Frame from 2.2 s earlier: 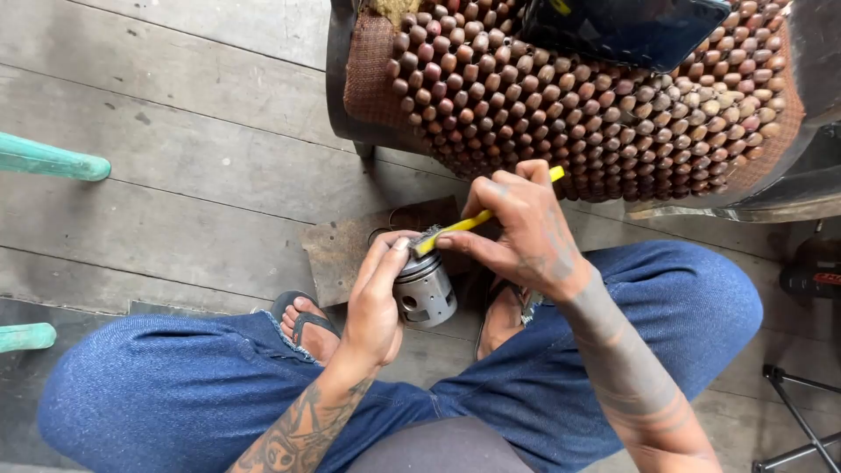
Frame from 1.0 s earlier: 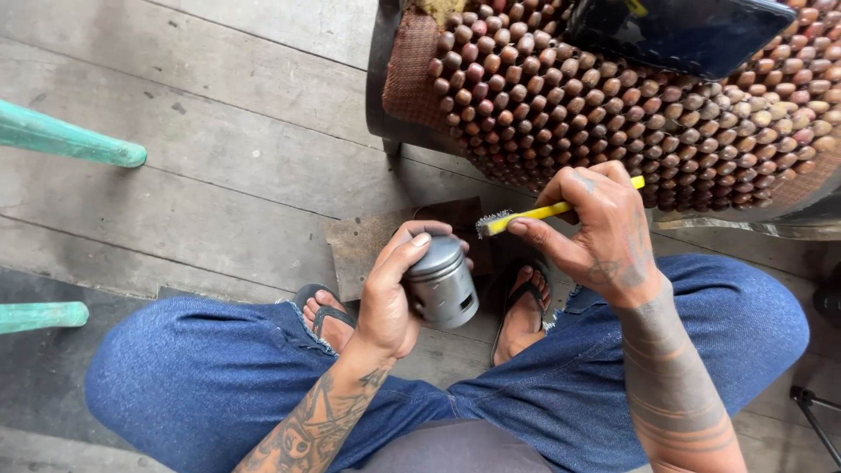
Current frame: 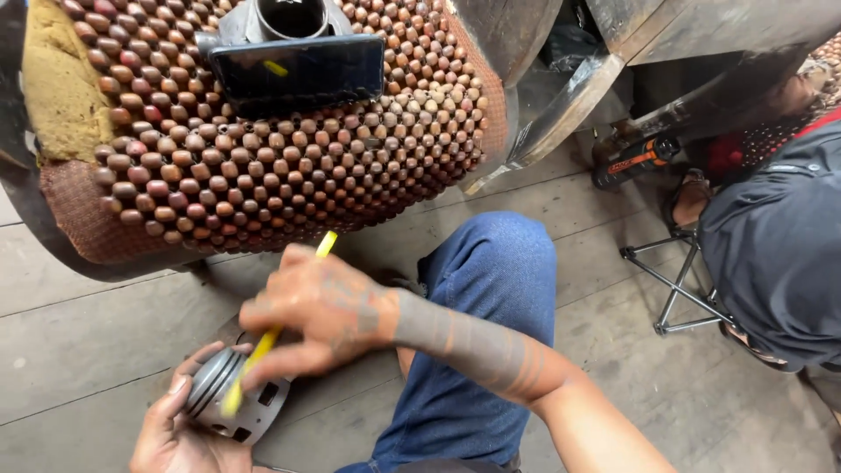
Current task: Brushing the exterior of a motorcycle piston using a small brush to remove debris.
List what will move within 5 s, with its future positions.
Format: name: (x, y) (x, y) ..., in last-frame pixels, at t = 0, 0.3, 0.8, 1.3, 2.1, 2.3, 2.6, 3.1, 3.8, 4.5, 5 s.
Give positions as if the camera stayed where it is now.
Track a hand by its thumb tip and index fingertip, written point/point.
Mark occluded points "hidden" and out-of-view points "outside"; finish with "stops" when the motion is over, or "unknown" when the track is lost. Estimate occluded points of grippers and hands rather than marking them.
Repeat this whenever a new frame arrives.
gray metal piston: (239, 397) (240, 395) (245, 396) (260, 400) (252, 403) (243, 388) (250, 384) (251, 383) (253, 374) (252, 398) (249, 397)
small yellow wire brush: (279, 326) (271, 353) (274, 343) (269, 339) (290, 291) (308, 268) (299, 281) (302, 297) (312, 297) (305, 323) (297, 334)
left hand: (176, 388)/(211, 343) (187, 389)/(223, 349) (196, 391)/(226, 354) (204, 387)/(236, 353) (194, 397)/(224, 352) (180, 396)/(226, 344) (193, 385)/(242, 338) (196, 361)/(249, 335) (196, 364)/(243, 327) (196, 384)/(242, 332) (194, 379)/(238, 334)
right hand: (251, 388)/(279, 343) (249, 417)/(279, 369) (253, 409)/(259, 350) (247, 402)/(264, 351) (251, 343)/(288, 297) (268, 309)/(302, 273) (260, 324)/(290, 288) (263, 327)/(297, 309) (277, 318)/(258, 304) (299, 355)/(246, 362) (279, 366)/(228, 371)

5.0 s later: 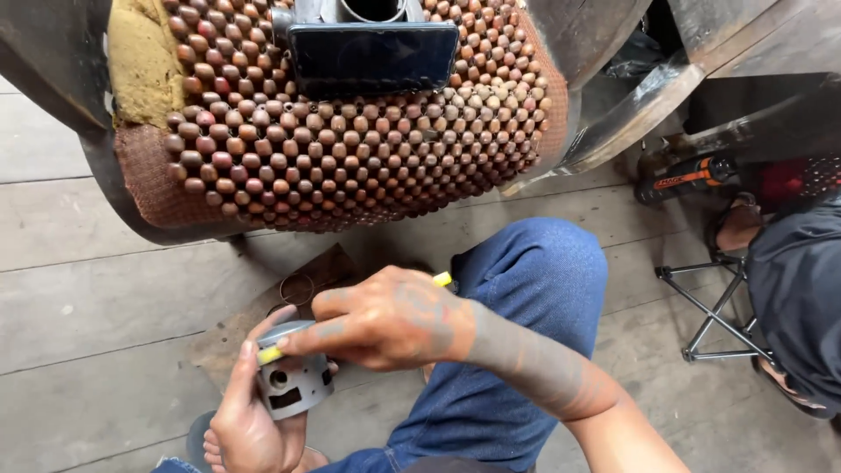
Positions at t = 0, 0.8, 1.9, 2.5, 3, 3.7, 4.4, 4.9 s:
gray metal piston: (293, 372) (300, 374) (305, 357) (329, 364) (336, 355) (337, 357) (329, 354) (319, 351)
small yellow wire brush: (355, 318) (353, 331) (369, 262) (347, 272) (343, 262) (342, 273) (344, 285) (330, 303)
left hand: (246, 346)/(288, 308) (254, 343)/(293, 309) (248, 362)/(284, 301) (282, 353)/(313, 314) (289, 336)/(308, 313) (292, 334)/(310, 314) stops
right hand: (333, 347)/(289, 345) (331, 353)/(274, 359) (359, 290)/(343, 284) (306, 300)/(334, 300) (296, 305)/(332, 303) (294, 321)/(332, 314) (295, 336)/(334, 339) (281, 370)/(319, 359)

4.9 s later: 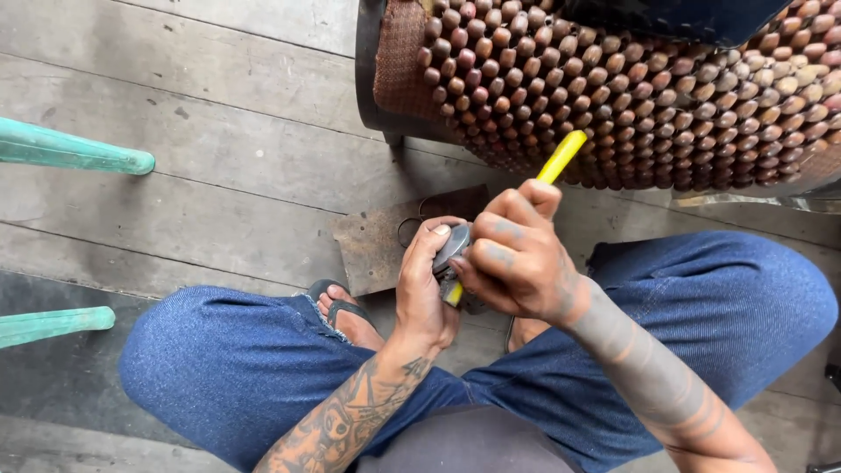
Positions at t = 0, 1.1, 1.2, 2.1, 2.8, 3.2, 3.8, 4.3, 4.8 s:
gray metal piston: (456, 263) (471, 271) (468, 271) (468, 277) (476, 295) (475, 272) (470, 260) (475, 262) (468, 260)
small yellow wire brush: (514, 219) (544, 188) (533, 201) (527, 202) (544, 195) (551, 195) (548, 187) (547, 181) (540, 200)
left hand: (441, 231)/(457, 224) (441, 229)/(458, 222) (440, 230)/(455, 222) (439, 235)/(460, 225) (447, 253)/(478, 241) (446, 234)/(467, 224) (440, 223)/(456, 209) stops
right hand: (449, 260)/(475, 268) (477, 212)/(509, 230) (470, 230)/(496, 247) (463, 228)/(500, 246) (495, 211)/(522, 237) (481, 219)/(514, 238) (483, 208)/(512, 228) (481, 203)/(511, 220) (474, 226)/(501, 250)

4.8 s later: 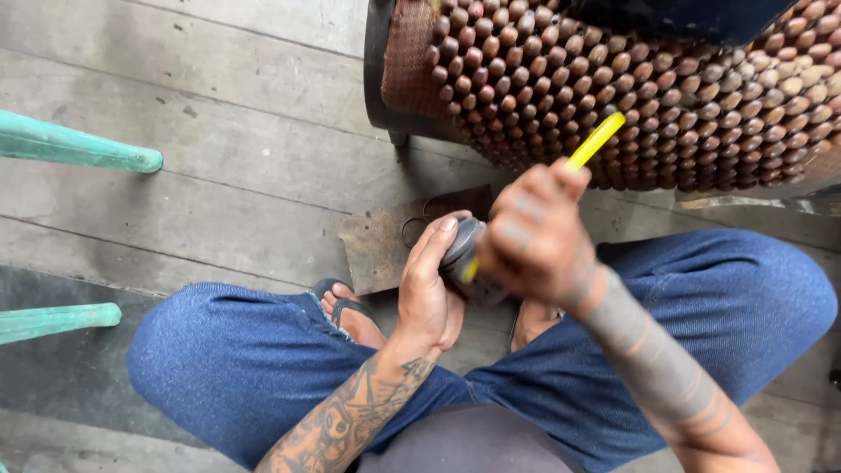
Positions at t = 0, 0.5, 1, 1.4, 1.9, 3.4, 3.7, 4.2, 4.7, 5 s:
gray metal piston: (469, 259) (464, 255) (474, 262) (468, 259) (472, 261) (481, 263) (479, 276) (475, 284) (485, 271) (479, 274)
small yellow wire brush: (541, 198) (527, 204) (545, 184) (533, 204) (543, 196) (570, 174) (606, 151) (613, 162) (587, 171) (589, 169)
left hand: (447, 222)/(464, 211) (443, 219)/(457, 211) (446, 217)/(464, 215) (440, 218)/(459, 216) (438, 216)/(460, 216) (445, 220)/(467, 216) (443, 228)/(472, 218) (440, 235)/(481, 223) (438, 252)/(481, 212) (425, 253)/(480, 212)
right hand: (476, 225)/(503, 249) (464, 235)/(495, 254) (479, 210)/(509, 230) (465, 231)/(492, 255) (481, 222)/(506, 249) (494, 193)/(524, 216) (555, 143)/(582, 179) (595, 143)/(588, 184) (563, 183)/(560, 179) (562, 181)/(568, 169)

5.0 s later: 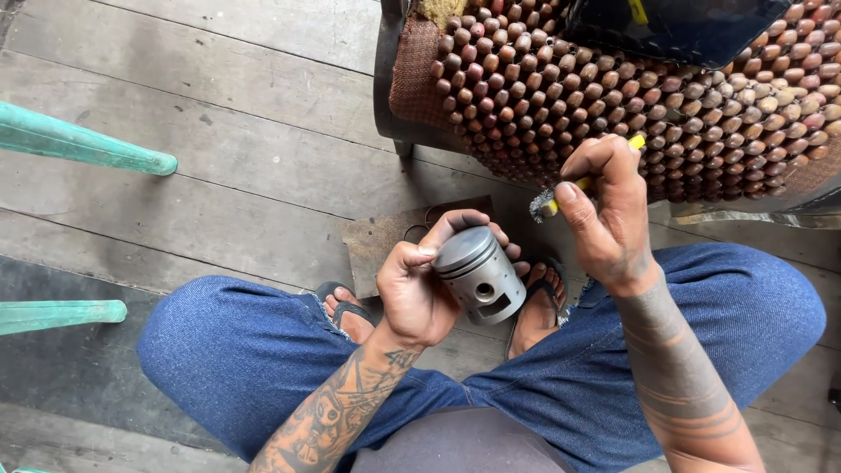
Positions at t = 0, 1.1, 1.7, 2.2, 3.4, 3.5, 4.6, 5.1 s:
gray metal piston: (480, 275) (479, 263) (472, 258) (477, 261) (477, 264) stops
small yellow wire brush: (587, 177) (533, 202) (531, 197) (562, 187) (550, 209) (563, 191) (566, 198) (569, 196)
left hand: (428, 252)/(482, 215) (443, 241)/(478, 205) (439, 236)/(469, 204) (448, 236)/(469, 211) (443, 245)/(465, 215) (445, 245)/(467, 213) (445, 248)/(472, 217) (440, 247)/(474, 218)
right hand: (561, 187)/(567, 177) (508, 203)/(508, 214) (496, 194)/(530, 208) (493, 213)/(546, 196) (483, 242)/(539, 225) (497, 219)/(551, 207) (497, 231)/(545, 223) (501, 219)/(547, 216)

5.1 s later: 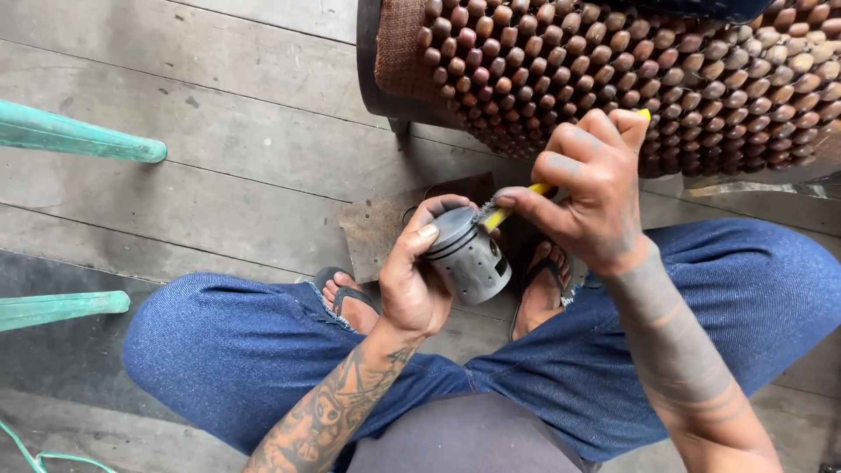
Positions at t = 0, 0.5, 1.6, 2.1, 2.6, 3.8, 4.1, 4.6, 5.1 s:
gray metal piston: (467, 255) (464, 255) (445, 281) (437, 245) (442, 258) (448, 248) (448, 252) (447, 259) (451, 253)
small yellow wire brush: (562, 173) (559, 185) (628, 133) (622, 147) (618, 154) (551, 181) (548, 181) (539, 184) (532, 194)
left hand: (426, 232)/(462, 200) (425, 234)/(462, 201) (407, 237)/(458, 221) (379, 183)/(435, 198) (391, 198)/(465, 205) (396, 199)/(459, 199) (404, 205)/(457, 198) (407, 211)/(468, 207) (413, 212)/(453, 201)
right hand: (489, 201)/(540, 195) (476, 219)/(538, 208) (571, 119)/(613, 154) (548, 143)/(607, 171) (540, 156)/(601, 174) (488, 193)/(538, 204) (491, 186)/(535, 200) (482, 187)/(528, 199) (463, 208)/(513, 209)

